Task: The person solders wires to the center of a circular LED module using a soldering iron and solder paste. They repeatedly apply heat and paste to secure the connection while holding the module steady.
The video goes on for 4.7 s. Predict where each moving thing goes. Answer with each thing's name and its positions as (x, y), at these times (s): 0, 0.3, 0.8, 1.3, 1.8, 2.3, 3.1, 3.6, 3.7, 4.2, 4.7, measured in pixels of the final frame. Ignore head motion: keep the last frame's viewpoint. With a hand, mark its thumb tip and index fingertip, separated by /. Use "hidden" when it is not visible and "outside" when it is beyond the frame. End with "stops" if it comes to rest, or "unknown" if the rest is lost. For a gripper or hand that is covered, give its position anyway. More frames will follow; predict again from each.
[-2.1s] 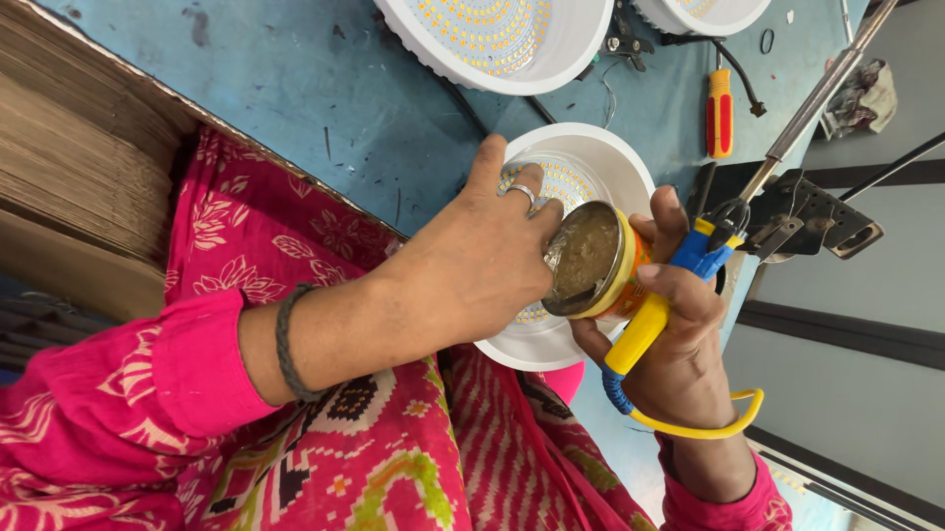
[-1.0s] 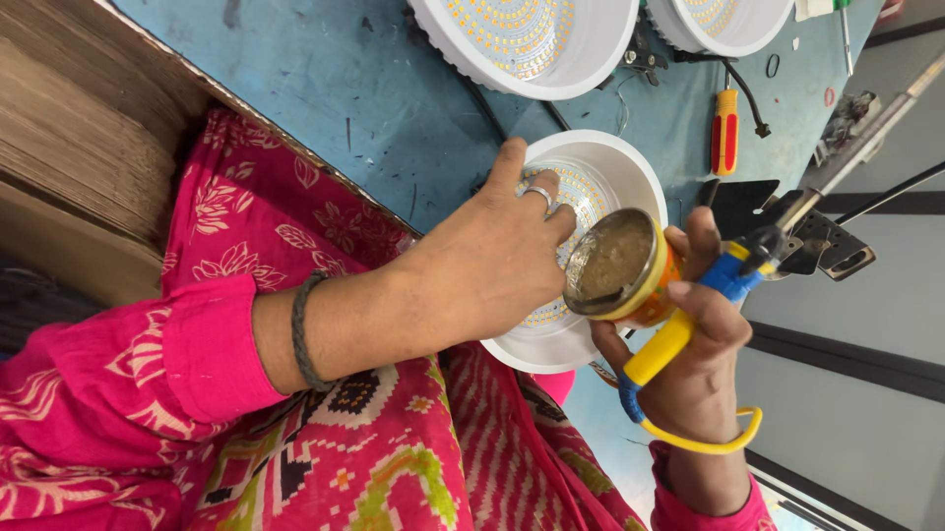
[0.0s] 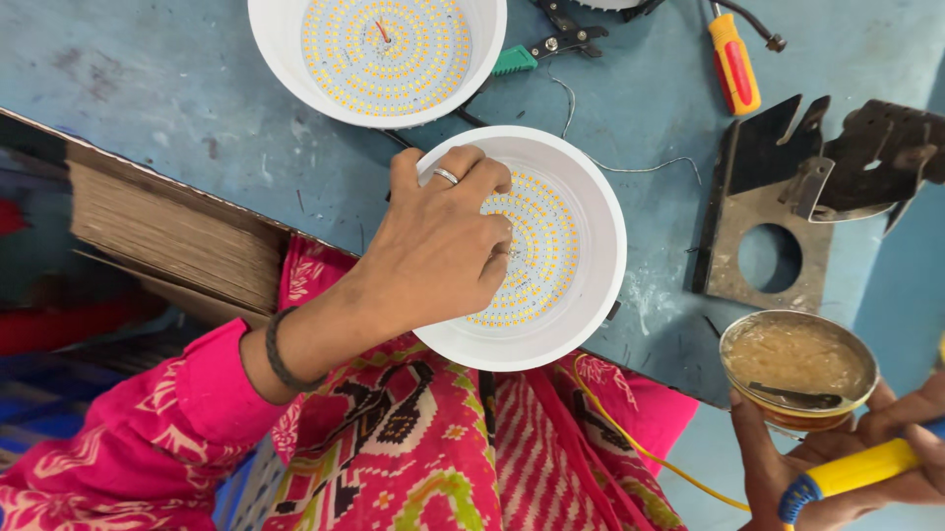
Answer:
yellow and blue soldering iron: (901, 454) (868, 462) (840, 483) (826, 483) (786, 469) (793, 476) (813, 445) (826, 522) (823, 511) (836, 519) (782, 450)
orange tin of solder paste: (799, 369) (797, 369) (799, 380) (792, 381) (761, 368) (776, 363) stops
round white LED module: (511, 248) (509, 247) (505, 245) (501, 241) (493, 249) (493, 259) (501, 263) stops
left hand: (497, 256)/(489, 249) (498, 254)/(492, 247) (493, 256)/(487, 249) (482, 254)/(473, 252) (469, 261)/(471, 258) (451, 305)/(479, 274) (453, 321)/(490, 268) (449, 320)/(489, 277) (449, 321)/(489, 276) stops
right hand: (746, 384)/(899, 404) (739, 383)/(902, 404) (731, 409)/(792, 373) (724, 409)/(789, 384) (708, 398)/(740, 383) (718, 387)/(743, 374) (704, 391)/(859, 442) (708, 445)/(847, 463) (693, 446)/(835, 469) (728, 461)/(852, 483) (800, 451)/(853, 462)

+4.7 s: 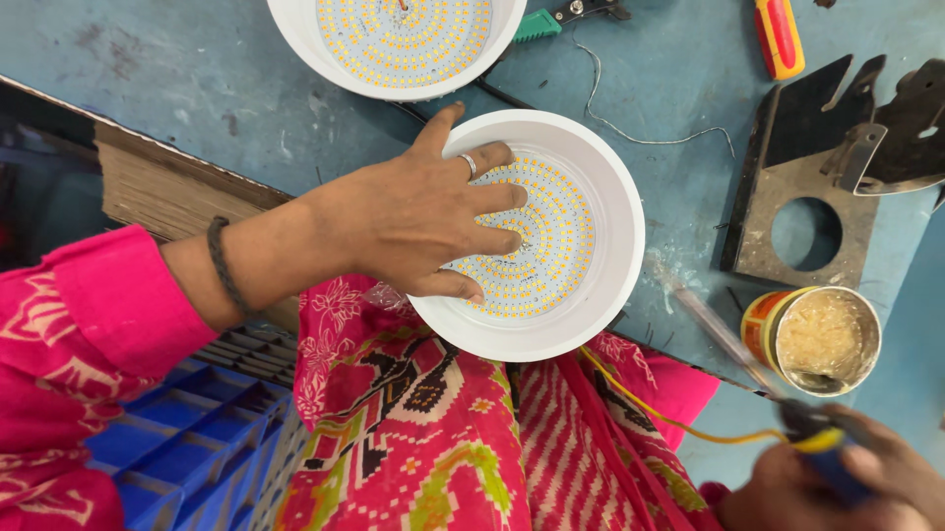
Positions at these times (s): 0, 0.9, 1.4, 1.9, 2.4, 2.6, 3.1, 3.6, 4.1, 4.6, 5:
yellow and blue soldering iron: (809, 431) (651, 337) (627, 361) (609, 370) (620, 374) (612, 371) (604, 376) (726, 393) (782, 284) (784, 274) (780, 270)
round white LED module: (524, 236) (528, 233) (527, 234) (525, 234) (525, 235) (525, 235) (525, 235) (526, 238) (507, 252) stops
right hand: (829, 432)/(885, 445) (670, 355)/(703, 348) (635, 378)/(662, 378) (615, 390)/(635, 393) (619, 393)/(651, 396) (614, 386)/(641, 391) (614, 396)/(622, 401) (738, 410)/(776, 427) (804, 324)/(815, 315) (800, 298)/(809, 289) (793, 292)/(804, 286)

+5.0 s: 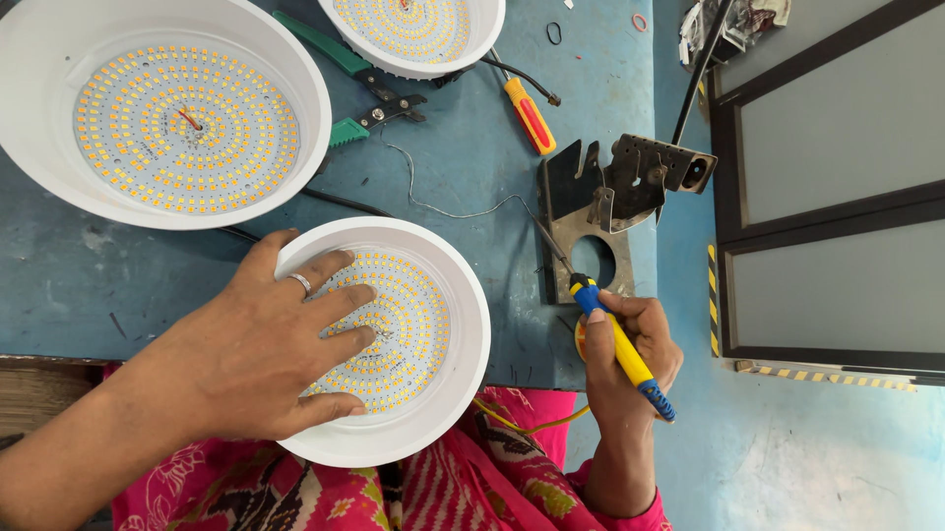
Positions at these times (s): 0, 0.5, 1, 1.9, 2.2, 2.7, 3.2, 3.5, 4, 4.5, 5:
yellow and blue soldering iron: (586, 294) (618, 297) (667, 326) (526, 423) (520, 424) (503, 436) (518, 432) (509, 433) (503, 441) (512, 430) (509, 430)
round white LED module: (375, 341) (375, 341) (382, 336) (393, 323) stops
left hand: (356, 406)/(366, 333) (351, 413)/(367, 331) (361, 410)/(374, 330) (369, 418)/(368, 340) stops
right hand: (599, 308)/(604, 301) (651, 318)/(648, 306) (702, 331)/(672, 323) (563, 451)/(568, 430) (553, 448)/(560, 431) (518, 467)/(530, 449) (538, 462)/(553, 446) (526, 462)/(537, 446) (516, 472)/(524, 457) (525, 459)/(538, 447) (527, 461)/(523, 449)

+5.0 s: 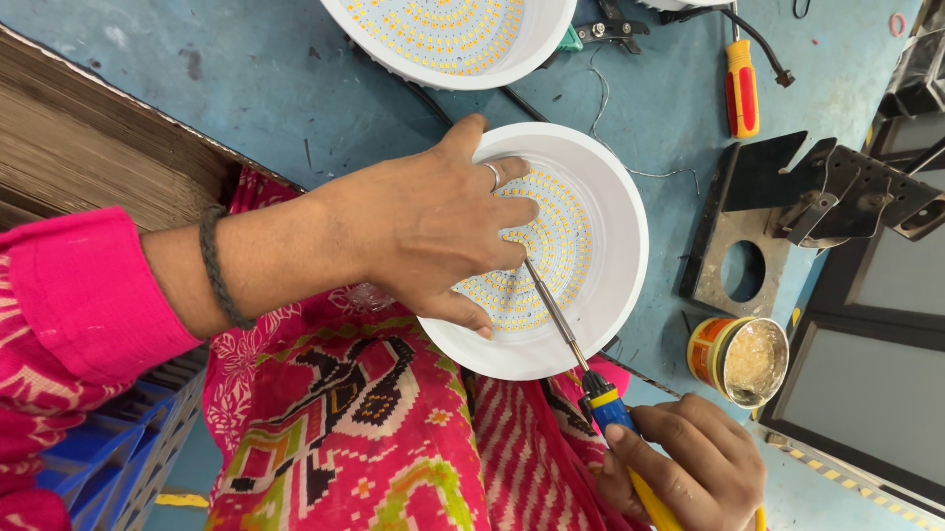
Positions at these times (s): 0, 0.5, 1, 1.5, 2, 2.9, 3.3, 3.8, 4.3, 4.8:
yellow and blue soldering iron: (602, 400) (598, 401) (671, 406) (618, 402) (601, 399) (585, 402) (690, 407) (662, 366) (688, 324) (700, 293)
left hand: (480, 329)/(491, 258) (478, 328)/(490, 255) (486, 323)/(497, 255) (505, 240)/(505, 238) (506, 242)/(502, 239) (505, 239)/(502, 239) (510, 241)/(505, 240) stops
right hand: (607, 436)/(618, 423) (600, 437)/(609, 433) (672, 443)/(704, 436) (616, 439)/(647, 421) (626, 450)/(626, 421) (629, 464)/(594, 434) (728, 445)/(745, 429) (707, 395)/(709, 381) (733, 339)/(743, 322) (756, 300)/(762, 290)

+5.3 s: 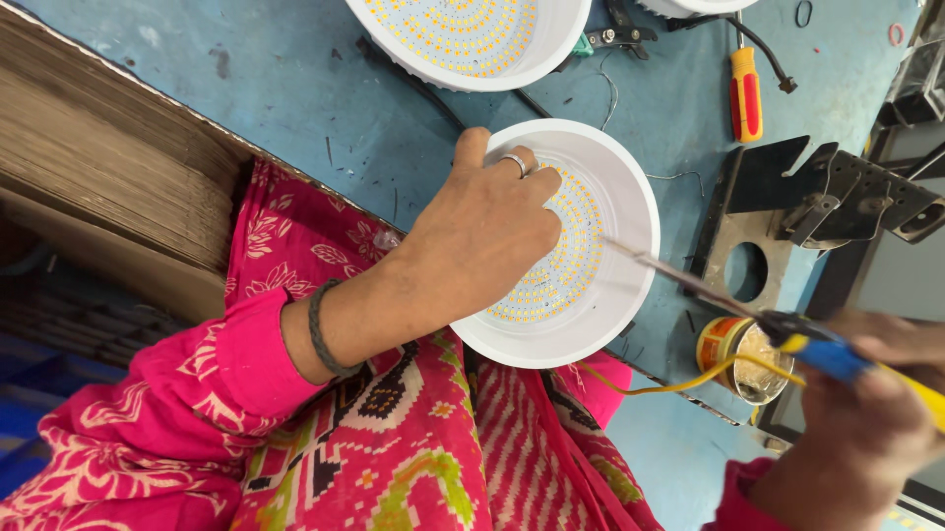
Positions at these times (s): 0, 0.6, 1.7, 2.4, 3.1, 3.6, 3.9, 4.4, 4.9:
yellow and blue soldering iron: (800, 341) (666, 299) (621, 237) (650, 226) stops
round white LED module: (546, 243) (531, 262) (520, 253) (526, 249) (524, 244) (521, 244) (528, 247) (524, 244) (521, 245)
left hand: (527, 236)/(522, 236) (502, 255)/(505, 248) (493, 246)/(493, 233) (493, 232)/(493, 220) (494, 232)/(485, 222) (487, 249)/(490, 239) (479, 247)/(484, 227) (491, 253)/(496, 246) (474, 239)/(477, 233)
right hand: (881, 374)/(858, 353) (673, 386)/(686, 326) (570, 306)/(610, 256) (589, 287)/(636, 236) stops

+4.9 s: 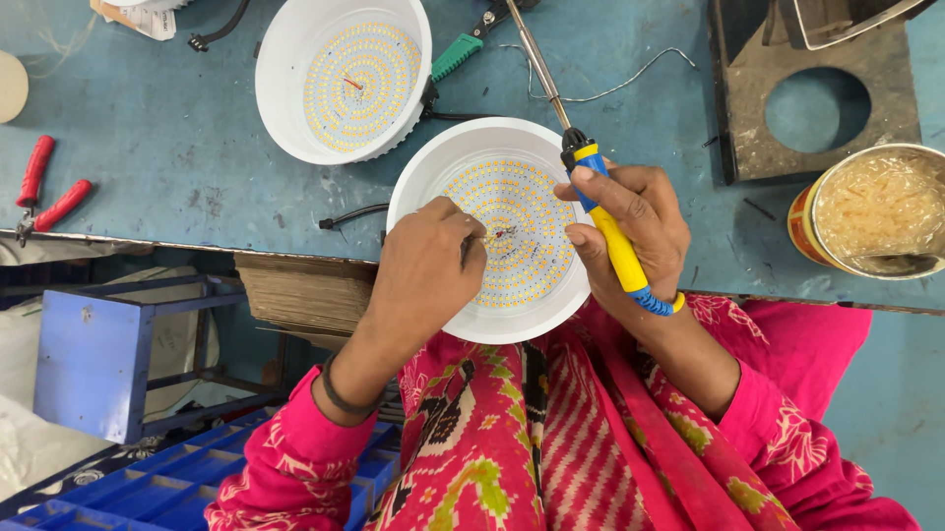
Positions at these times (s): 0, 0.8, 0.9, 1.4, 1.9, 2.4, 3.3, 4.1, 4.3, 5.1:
yellow and blue soldering iron: (583, 156) (583, 156) (583, 156) (584, 156) (582, 158) (587, 158) (591, 157) (599, 155) (641, 172) outside
left hand: (475, 242)/(479, 235) (478, 253)/(496, 246) (483, 247)/(495, 242) (512, 241)/(506, 226) (489, 250)/(496, 230) (498, 249)/(493, 244) (499, 243)/(497, 240) (506, 234)/(496, 238) stops
right hand: (560, 231)/(582, 172) (561, 231)/(580, 172) (562, 229)/(582, 173) (564, 231)/(583, 174) (563, 233)/(582, 176) (568, 234)/(587, 177) (575, 231)/(594, 173) (590, 227)/(608, 167) (615, 264)/(647, 201) (818, 252)/outside

